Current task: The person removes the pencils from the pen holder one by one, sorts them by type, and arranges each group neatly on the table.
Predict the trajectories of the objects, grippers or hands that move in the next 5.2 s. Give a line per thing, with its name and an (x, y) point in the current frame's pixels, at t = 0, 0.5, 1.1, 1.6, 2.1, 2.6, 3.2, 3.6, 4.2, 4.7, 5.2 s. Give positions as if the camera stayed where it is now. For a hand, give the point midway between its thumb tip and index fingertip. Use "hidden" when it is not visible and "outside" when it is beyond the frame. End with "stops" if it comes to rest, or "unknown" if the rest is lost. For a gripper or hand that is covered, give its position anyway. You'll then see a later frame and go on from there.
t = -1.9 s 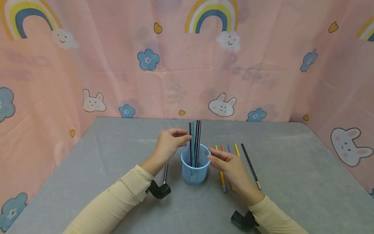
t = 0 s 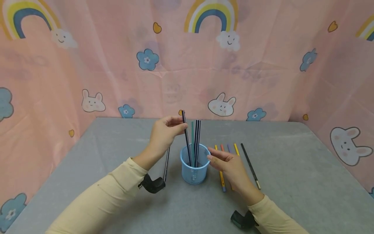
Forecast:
black-and-silver striped pencil: (187, 139) (183, 133) (176, 132) (169, 142) (163, 149) (159, 150) (157, 159) (158, 162) stops
left hand: (192, 122) (187, 114) (179, 111) (176, 120) (173, 128) (169, 130) (167, 139) (168, 143) (168, 145) stops

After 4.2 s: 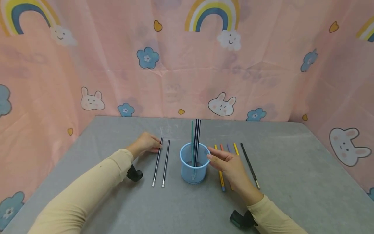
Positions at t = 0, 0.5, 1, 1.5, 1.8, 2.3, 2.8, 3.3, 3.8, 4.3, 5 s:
left hand: (168, 144) (166, 145) (166, 145) (166, 146) (166, 146) (169, 135) (178, 131) (190, 129) (196, 128) (198, 127) (195, 122)

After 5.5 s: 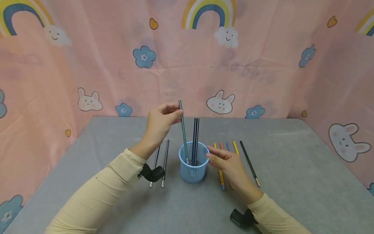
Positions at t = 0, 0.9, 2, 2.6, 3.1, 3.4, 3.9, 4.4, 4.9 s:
green striped pencil: (184, 132) (172, 126) (164, 146) (153, 148) (150, 152) (148, 155) (148, 160) stops
left hand: (188, 109) (174, 101) (174, 122) (164, 125) (161, 129) (160, 133) (159, 138) (159, 142) (158, 142)

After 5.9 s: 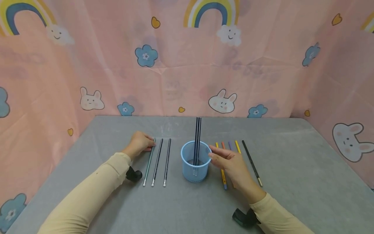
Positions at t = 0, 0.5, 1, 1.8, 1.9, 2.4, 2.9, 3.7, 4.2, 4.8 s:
left hand: (160, 142) (159, 140) (171, 130) (195, 128) (196, 128) (202, 127) (204, 129) (204, 131) (205, 131) (199, 124)

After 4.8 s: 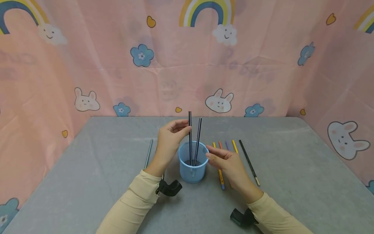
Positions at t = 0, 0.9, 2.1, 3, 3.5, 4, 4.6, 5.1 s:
black-and-silver striped pencil: (191, 139) (172, 127) (148, 145) (139, 158) (138, 162) stops
left hand: (196, 124) (172, 111) (157, 125) (150, 139) (150, 144) stops

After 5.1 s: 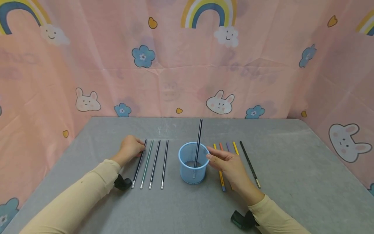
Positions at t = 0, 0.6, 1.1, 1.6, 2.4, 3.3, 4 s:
black-and-silver striped pencil: (198, 145) (198, 145) (198, 145) (198, 145) (198, 144) (187, 128) (170, 130)
left hand: (150, 145) (172, 131) (195, 130) (205, 132) (206, 132) (191, 110) (175, 111)

